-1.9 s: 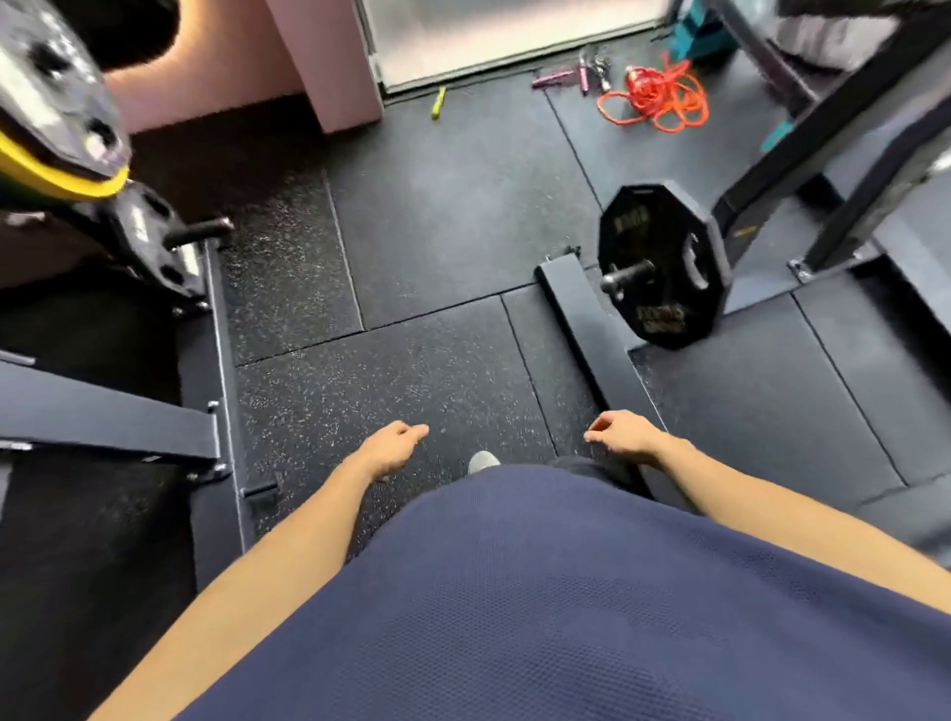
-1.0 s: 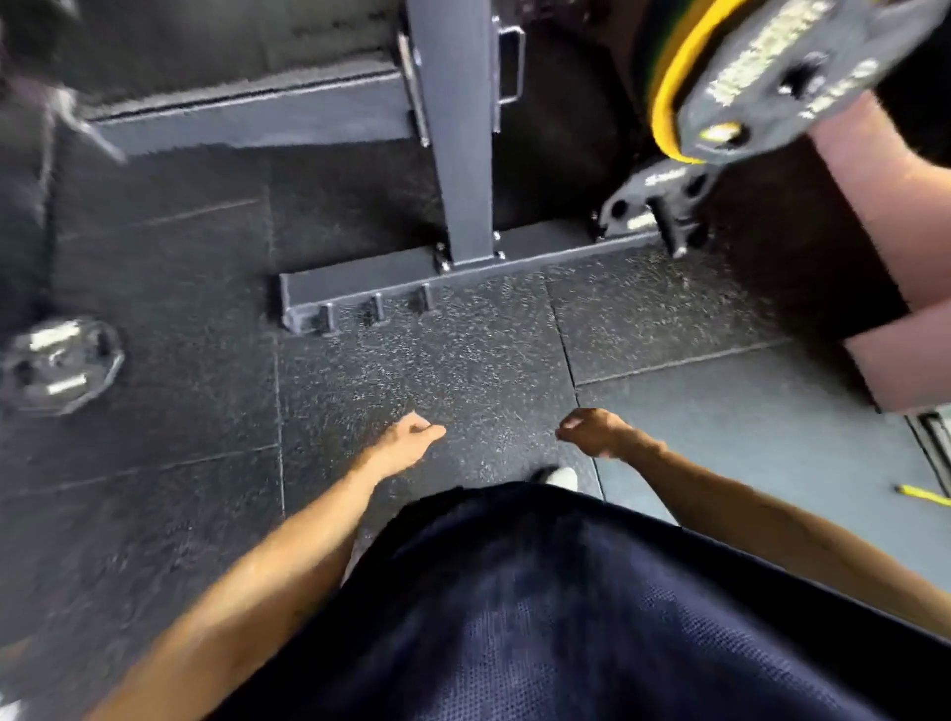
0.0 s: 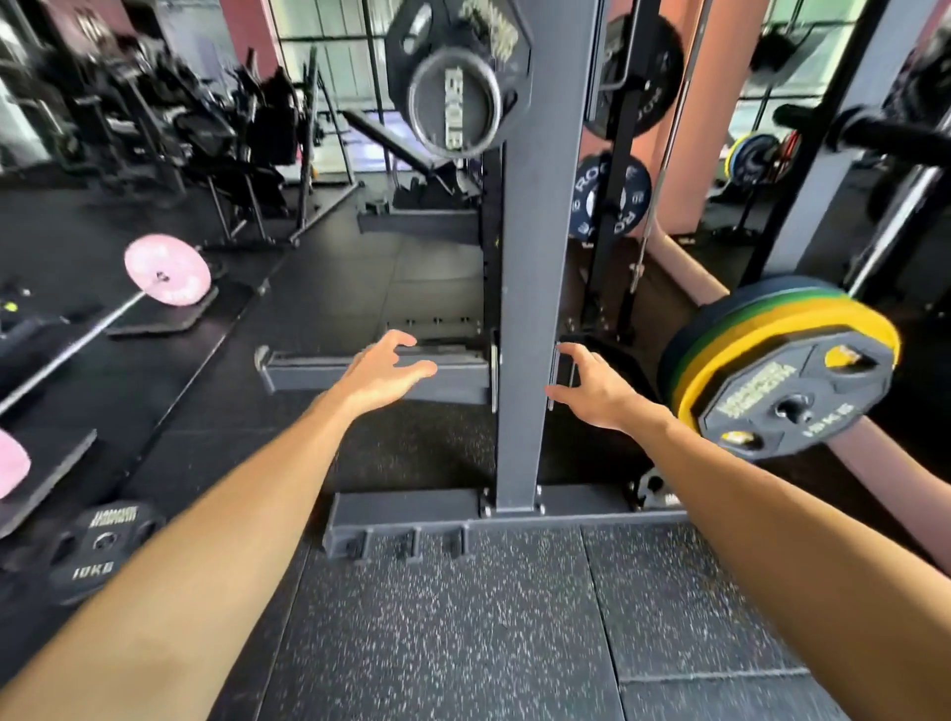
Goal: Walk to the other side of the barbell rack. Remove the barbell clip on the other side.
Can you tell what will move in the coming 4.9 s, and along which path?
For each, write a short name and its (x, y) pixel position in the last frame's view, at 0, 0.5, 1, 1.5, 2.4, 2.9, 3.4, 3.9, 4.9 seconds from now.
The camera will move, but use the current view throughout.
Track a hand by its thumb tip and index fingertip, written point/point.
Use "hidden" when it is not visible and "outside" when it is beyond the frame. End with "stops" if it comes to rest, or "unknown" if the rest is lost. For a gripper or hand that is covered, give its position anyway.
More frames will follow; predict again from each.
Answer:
black barbell clip: hidden (462, 59) (462, 59) (458, 54) (470, 63) (460, 64) (456, 99) (348, 110) (90, 172)
left hand: (433, 356)/(414, 336) (391, 153)/(367, 132) (395, 39)/(385, 36) (439, 55)/(445, 42) (438, 41)/(436, 47) (426, 46)/(429, 46) (420, 43)/(431, 30) outside (14, 107)/(18, 120)
right hand: (548, 383)/(558, 341) (532, 199)/(543, 148) (506, 20)/(529, 47) (464, 19)/(491, 56) (534, 90)/(514, 106) (540, 70)/(530, 105) (519, 108)/(547, 149) (456, 81)/(502, 155) (171, 156)/(218, 199)

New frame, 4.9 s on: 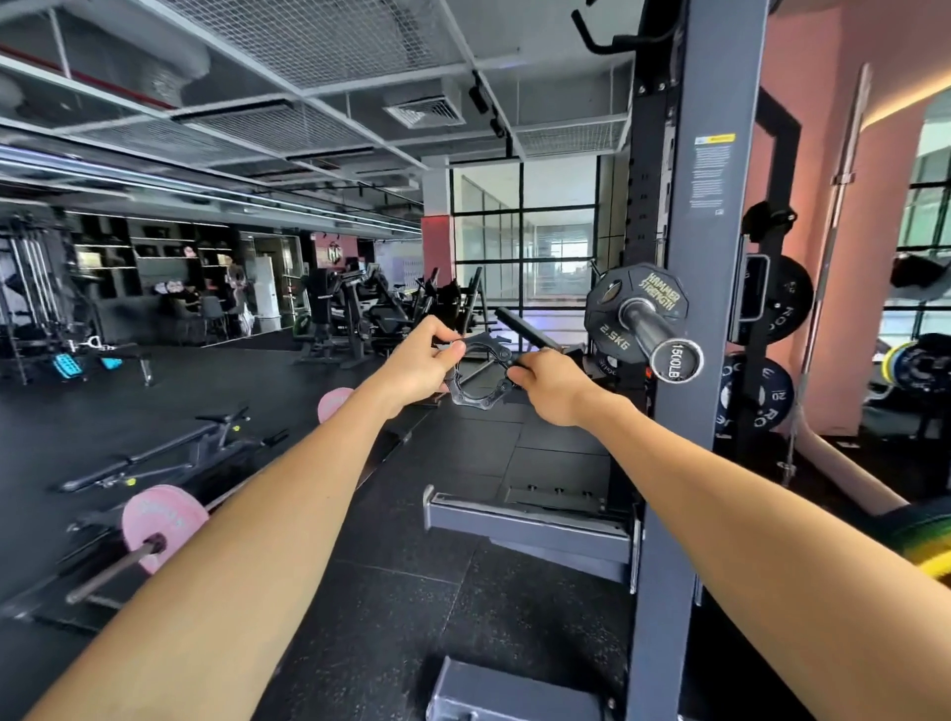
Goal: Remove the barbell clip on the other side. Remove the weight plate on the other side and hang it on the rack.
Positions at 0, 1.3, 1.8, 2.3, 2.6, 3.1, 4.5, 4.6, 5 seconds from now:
black barbell clip: (480, 372) (470, 465) (473, 492) (473, 494) (473, 494) hidden hidden hidden hidden
left hand: (460, 344)/(456, 348) (465, 459)/(463, 460) (468, 484)/(467, 488) (471, 468)/(465, 467) (474, 470)/(468, 458) (520, 480)/(508, 457) (600, 297)/(594, 284) (599, 305)/(590, 302) (599, 311)/(589, 317)
right hand: (514, 366)/(522, 386) (487, 467)/(489, 475) (488, 492)/(491, 502) (487, 475)/(497, 472) (490, 471)/(502, 457) (545, 485)/(558, 453) (677, 321)/(689, 311) (684, 314)/(691, 304) (703, 319)/(703, 308)

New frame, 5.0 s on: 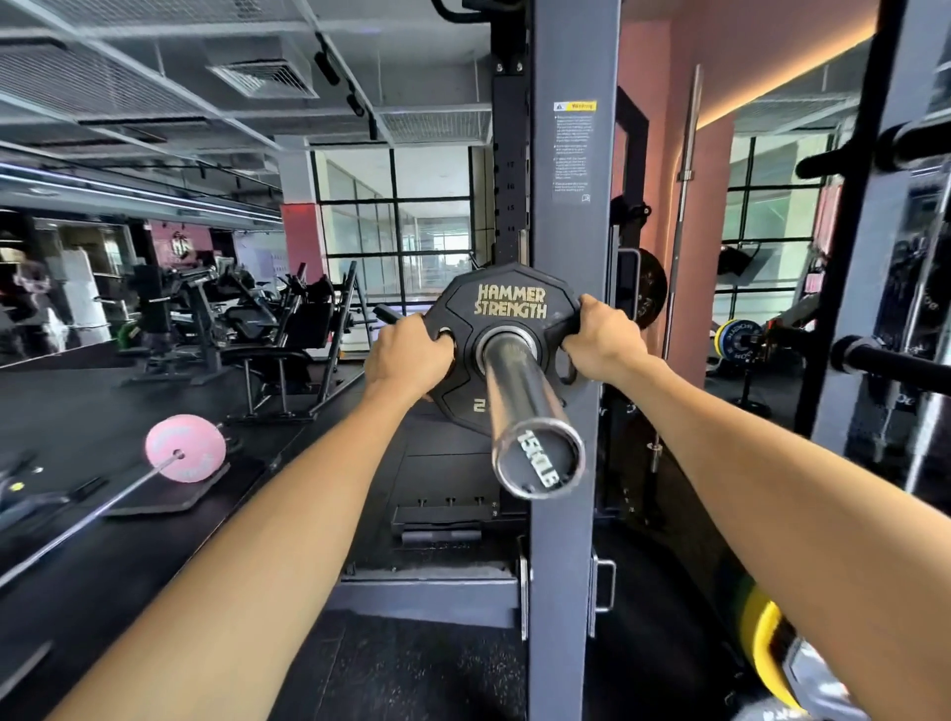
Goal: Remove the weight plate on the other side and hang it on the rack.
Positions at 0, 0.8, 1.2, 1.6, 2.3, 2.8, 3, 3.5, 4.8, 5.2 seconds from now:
black 2.5 kg Hammer Strength plate: (505, 349) (529, 428) (577, 465) (846, 370) outside outside outside outside (886, 152) (902, 149)
left hand: (441, 334)/(429, 342) (414, 417)/(405, 436) (419, 430)/(395, 469) (691, 330)/(698, 376) (922, 261)/(937, 279) outside outside outside (875, 122)/(861, 115) (885, 148)/(858, 156)
right hand: (576, 338)/(575, 322) (649, 389)/(654, 365) (758, 429)/(723, 379) outside outside outside outside outside (950, 139)/(939, 141) outside

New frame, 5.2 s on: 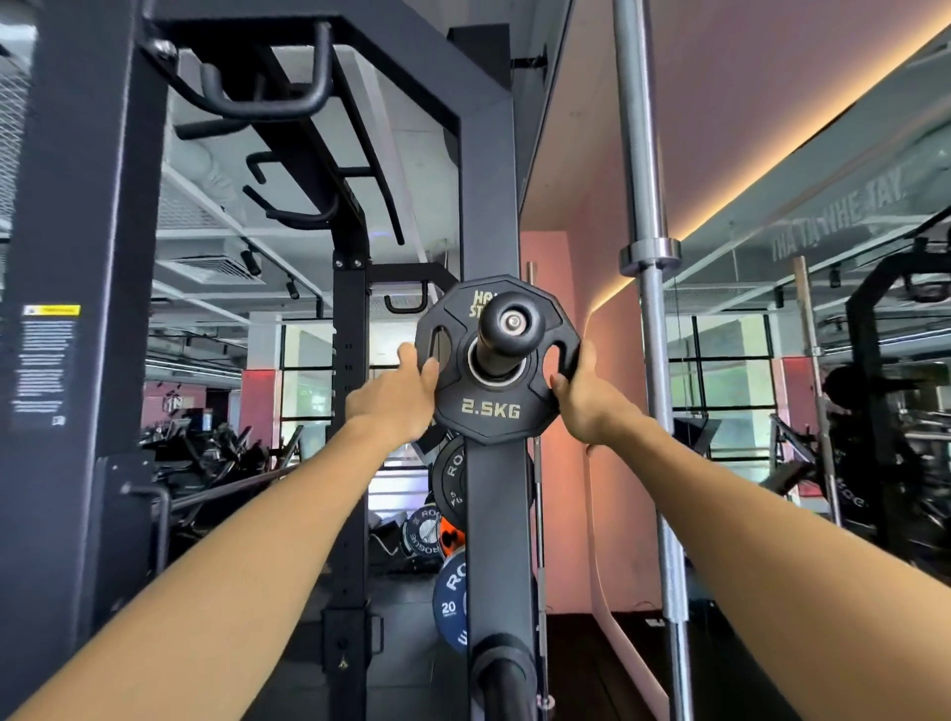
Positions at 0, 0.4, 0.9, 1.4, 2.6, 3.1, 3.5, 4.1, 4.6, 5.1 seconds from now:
left hand: (428, 362)/(412, 370) (402, 527)/(375, 479) outside unknown
right hand: (558, 379)/(573, 361) (513, 524)/(534, 478) (39, 644)/(174, 521) unknown

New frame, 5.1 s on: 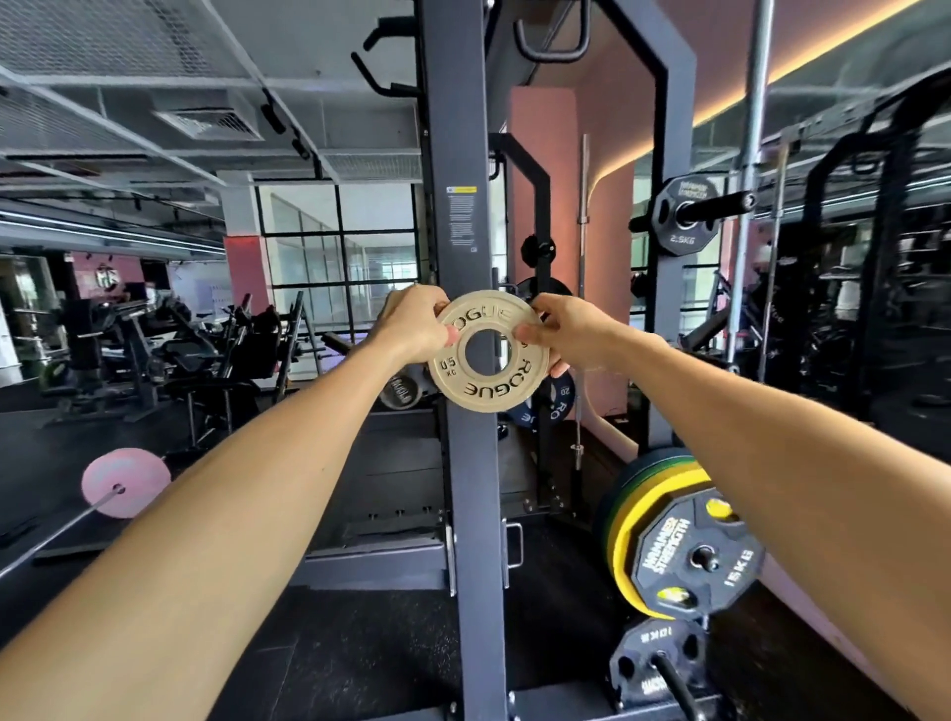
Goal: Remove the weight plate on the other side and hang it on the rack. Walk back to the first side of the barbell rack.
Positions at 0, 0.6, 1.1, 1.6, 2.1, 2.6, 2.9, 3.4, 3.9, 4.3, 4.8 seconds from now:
cream 0.5 kg Rogue plate: (487, 351) (641, 323) (714, 288) (787, 275) (781, 214) (732, 207) (707, 214) (688, 218) (692, 221) (692, 221) hidden
left hand: (462, 332)/(459, 321) (621, 307)/(616, 297) (692, 276)/(687, 268) (760, 260)/(759, 255) (758, 199)/(753, 191) (713, 193)/(710, 184) (691, 200)/(678, 189) (670, 207)/(666, 204) (678, 266)/(665, 246) (695, 350)/(665, 342) (732, 595)/(685, 600)
right hand: (519, 329)/(528, 326) (667, 307)/(669, 303) (738, 275)/(739, 273) (803, 260)/(805, 261) (795, 202)/(793, 202) (748, 196)/(748, 194) (718, 206)/(725, 219) (700, 210)/(705, 218) (708, 259)/(708, 252) (718, 348)/(705, 337) (738, 574)/(704, 558)

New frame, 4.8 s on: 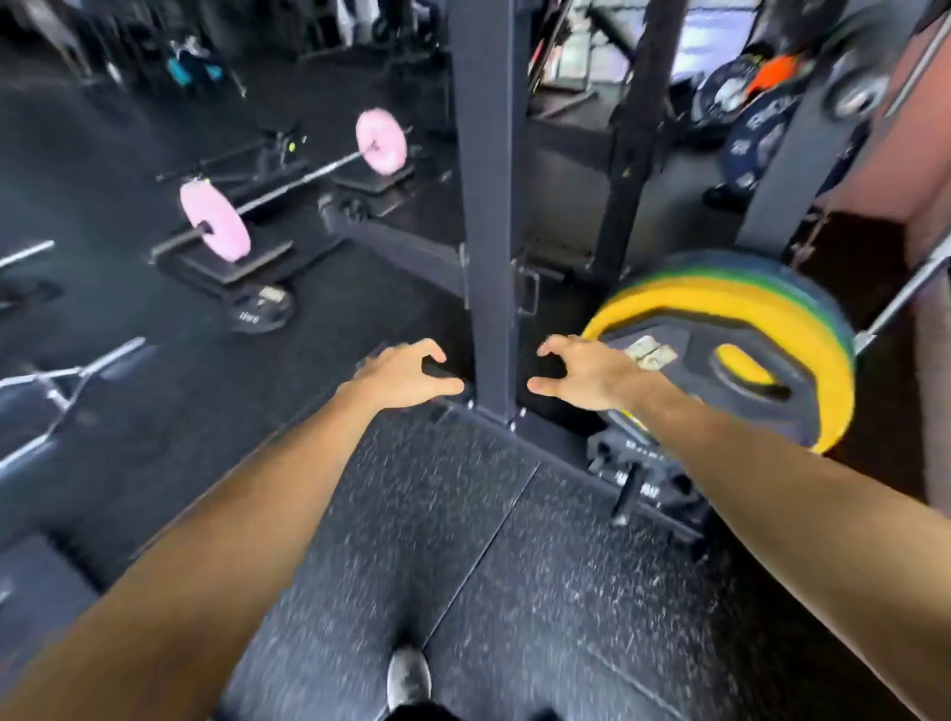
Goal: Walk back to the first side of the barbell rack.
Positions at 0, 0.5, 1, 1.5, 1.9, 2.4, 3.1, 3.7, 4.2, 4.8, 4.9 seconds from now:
left hand: (463, 396)/(443, 376) (329, 646)/(317, 631) (225, 645)/(216, 661) (177, 504)/(174, 524) (155, 396)/(158, 407) (152, 300)/(152, 312) (243, 206)/(244, 215) (304, 158)/(300, 163) (364, 134)/(362, 141) (417, 111)/(415, 118) (425, 107)/(423, 114)
right hand: (521, 394)/(532, 366) (380, 599)/(399, 571) (306, 565)/(321, 558) (240, 442)/(252, 445) (226, 361)/(238, 366) (215, 283)/(226, 289) (288, 204)/(295, 211) (340, 161)/(345, 168) (392, 142)/(397, 149) (438, 121)/(440, 126) (446, 115)/(449, 120)

